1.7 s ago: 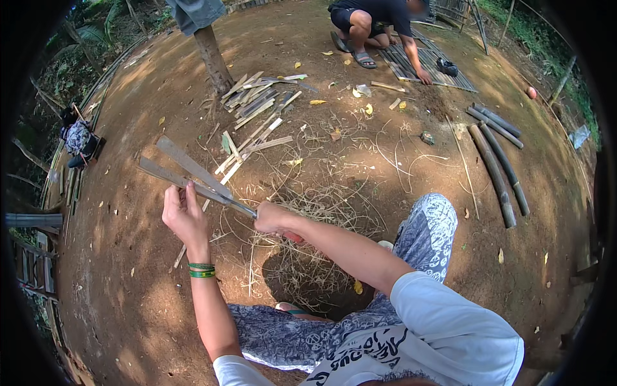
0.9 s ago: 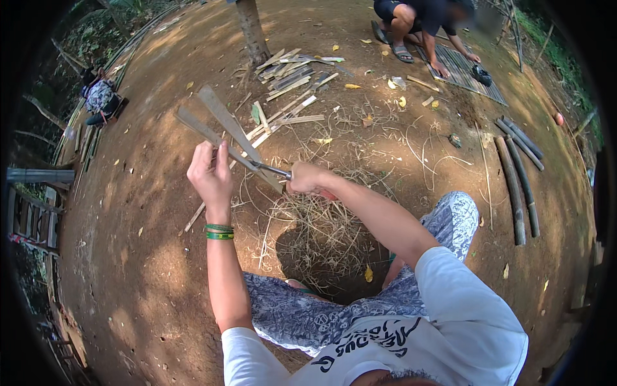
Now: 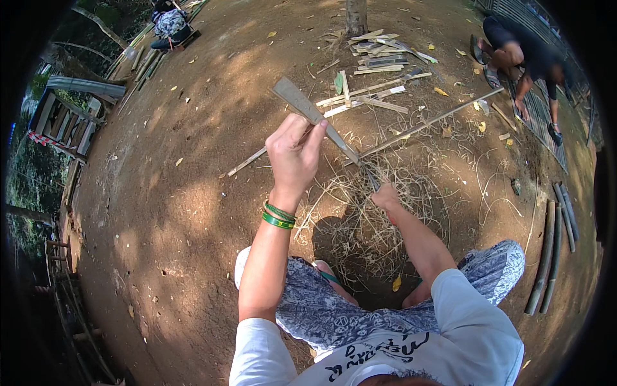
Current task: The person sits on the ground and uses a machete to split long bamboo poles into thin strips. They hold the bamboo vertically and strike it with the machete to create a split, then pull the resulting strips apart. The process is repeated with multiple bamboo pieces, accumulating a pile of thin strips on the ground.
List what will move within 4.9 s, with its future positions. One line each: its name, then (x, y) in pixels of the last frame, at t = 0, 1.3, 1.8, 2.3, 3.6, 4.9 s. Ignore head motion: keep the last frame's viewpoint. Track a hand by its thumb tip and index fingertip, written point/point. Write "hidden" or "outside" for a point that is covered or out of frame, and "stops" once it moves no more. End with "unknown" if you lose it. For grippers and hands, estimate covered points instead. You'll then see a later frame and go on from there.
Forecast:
machete with red handle: (372, 180) (449, 134) (469, 130) (449, 103) (411, 199) (416, 167)
long flat bamboo strip: (323, 125) (403, 186) (422, 195) (408, 178) (428, 158) (441, 190)
left hand: (320, 122)/(315, 123) (324, 273)/(310, 255) (337, 313)/(345, 290) (370, 294)/(372, 278) (434, 247)/(430, 222) (432, 280)/(432, 259)
right hand: (376, 194)/(381, 193) (430, 144)/(430, 149) (449, 136)/(451, 142) (457, 154)/(454, 155) (458, 206)/(461, 199) (458, 197)/(459, 192)

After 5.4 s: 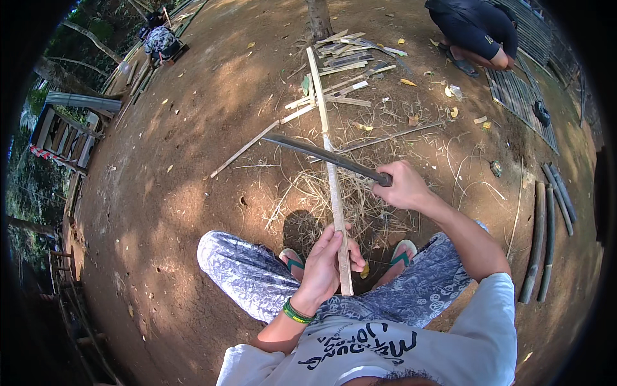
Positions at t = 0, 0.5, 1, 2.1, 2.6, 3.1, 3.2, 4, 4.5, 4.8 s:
machete with red handle: (335, 160) (320, 214) (308, 279) (315, 287) (321, 273) (326, 248) (322, 253) (333, 247) (332, 191) (311, 174)
long flat bamboo strip: (332, 174) (331, 222) (327, 226) (325, 219) (322, 220) (327, 212) (323, 213) (321, 233) (293, 224) (310, 240)
left hand: (338, 232)/(350, 225) (330, 239)/(342, 243) (322, 235)/(334, 246) (325, 234)/(337, 248) (323, 236)/(333, 250) (327, 234)/(337, 249) (326, 234)/(336, 247) (320, 252)/(325, 270) (286, 235)/(293, 250) (299, 233)/(306, 253)
right hand: (378, 189)/(383, 188) (364, 226)/(374, 220) (362, 272)/(365, 265) (362, 264)/(368, 258) (368, 262)/(374, 254) (369, 247)/(376, 239) (368, 246)/(374, 239) (367, 236)/(373, 232) (358, 216)/(369, 219) (314, 217)/(320, 225)

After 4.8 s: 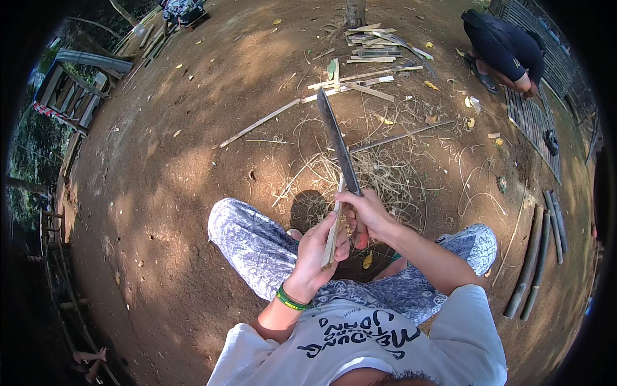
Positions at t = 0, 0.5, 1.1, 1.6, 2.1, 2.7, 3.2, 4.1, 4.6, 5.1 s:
machete with red handle: (342, 154) (342, 164) (304, 209) (330, 184) (335, 185) (330, 190) (332, 183) (357, 190) (360, 182) (379, 183)
long flat bamboo strip: (335, 220) (328, 227) (350, 200) (336, 185) (336, 182) (324, 181) (320, 180) (305, 171) (293, 162) (297, 167)
left hand: (327, 211)/(332, 233) (326, 320)/(324, 277) (264, 295)/(307, 254) (240, 261)/(282, 245) (244, 263)/(284, 252) (229, 247)/(267, 243) (225, 231)/(262, 232) (196, 194)/(234, 205) (152, 173)/(195, 182) (124, 214)/(167, 187)
right hand: (340, 198)/(344, 207) (328, 210)/(332, 223) (331, 248)/(338, 253) (341, 225)/(346, 231) (345, 222)/(350, 226) (341, 228)/(344, 230) (351, 220)/(355, 222) (362, 201)/(366, 206) (361, 198)/(363, 204) (368, 195)/(372, 200)

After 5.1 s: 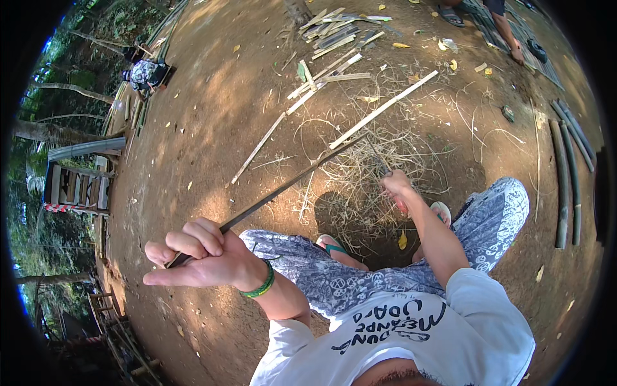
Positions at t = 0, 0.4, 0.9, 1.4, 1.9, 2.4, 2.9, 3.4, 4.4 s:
machete with red handle: (384, 164) (388, 151) (345, 177) (332, 184) (307, 197) (329, 183) (277, 250) (292, 247) (343, 255)
long flat bamboo strip: (270, 197) (303, 189) (291, 188) (304, 194) (300, 203) (310, 200) (345, 200) (351, 202) (355, 201)
left hand: (148, 285)/(170, 255) (203, 227)/(227, 230) (188, 224)/(217, 225) (222, 226)/(243, 220) (270, 262)/(246, 233) (288, 224)/(271, 223) (328, 238)/(311, 235) (340, 244)/(321, 243) (314, 254)/(180, 152)
right hand: (377, 180)/(383, 183) (387, 170)/(394, 185) (364, 224)/(375, 230) (359, 246)/(356, 246) (354, 269)/(349, 257) (373, 258)/(373, 262) (371, 300)/(384, 261) (385, 300)/(406, 269) (397, 281)/(419, 269)

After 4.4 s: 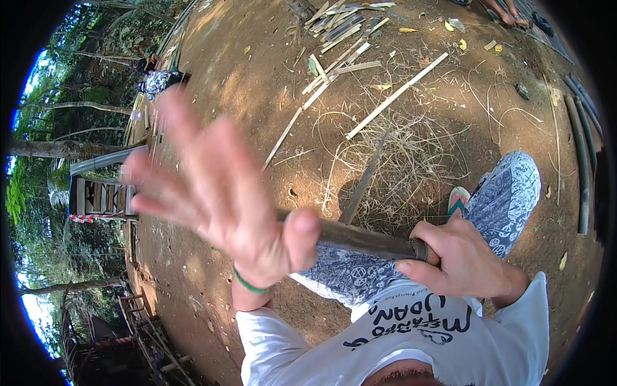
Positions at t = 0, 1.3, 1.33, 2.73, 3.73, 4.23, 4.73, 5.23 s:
machete with red handle: (352, 238) (352, 165) (332, 181) (347, 191) (391, 156) (365, 146) (339, 176) (362, 170)
long flat bamboo strip: (362, 185) (338, 188) (331, 195) (323, 197) (308, 194) (293, 192) (307, 188) (309, 188)
left hand: (296, 228)/(175, 149) (313, 223)/(296, 221) (312, 224)/(295, 223) (307, 265)/(280, 262) (269, 247)/(250, 248) (243, 229)/(232, 225) (256, 223)/(250, 223) (257, 222)/(251, 225)
right hand: (405, 264)/(428, 252) (387, 200)/(407, 209) (383, 210)/(403, 216) (384, 209)/(395, 212) (398, 162)/(415, 177) (379, 164)/(390, 183) (356, 210)/(365, 214) (372, 201)/(385, 212)

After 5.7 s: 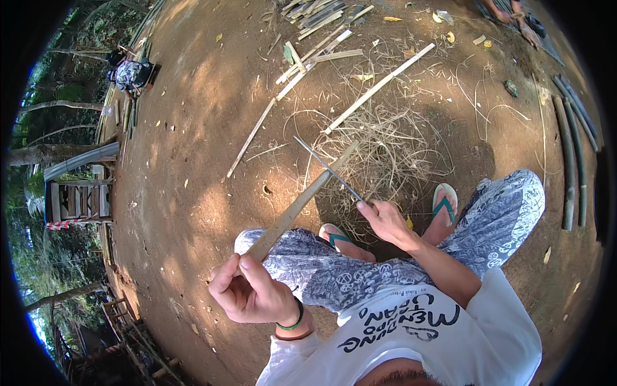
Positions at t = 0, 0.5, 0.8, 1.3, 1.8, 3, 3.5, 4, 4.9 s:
machete with red handle: (335, 175) (332, 170) (355, 156) (357, 160) (364, 154) (301, 216) (340, 184) (347, 174) (372, 158)
long flat bamboo strip: (297, 207) (296, 209) (292, 201) (289, 208) (291, 210) (305, 224) (308, 220) (307, 212) (308, 204)
left hand: (238, 259)/(230, 261) (239, 259)/(234, 259) (230, 252)/(223, 253) (237, 258)/(230, 260) (233, 267)/(228, 267) (242, 278)/(252, 272) (249, 272)/(259, 271) (245, 267)/(256, 265) (234, 258)/(249, 260)
right hand: (360, 207)/(372, 217) (362, 194)/(376, 203) (370, 176)/(384, 186) (377, 171)/(391, 181) (382, 164)/(398, 174) (351, 237)/(368, 236) (371, 209)/(387, 213) (374, 201)/(388, 209) (383, 176)/(397, 186)

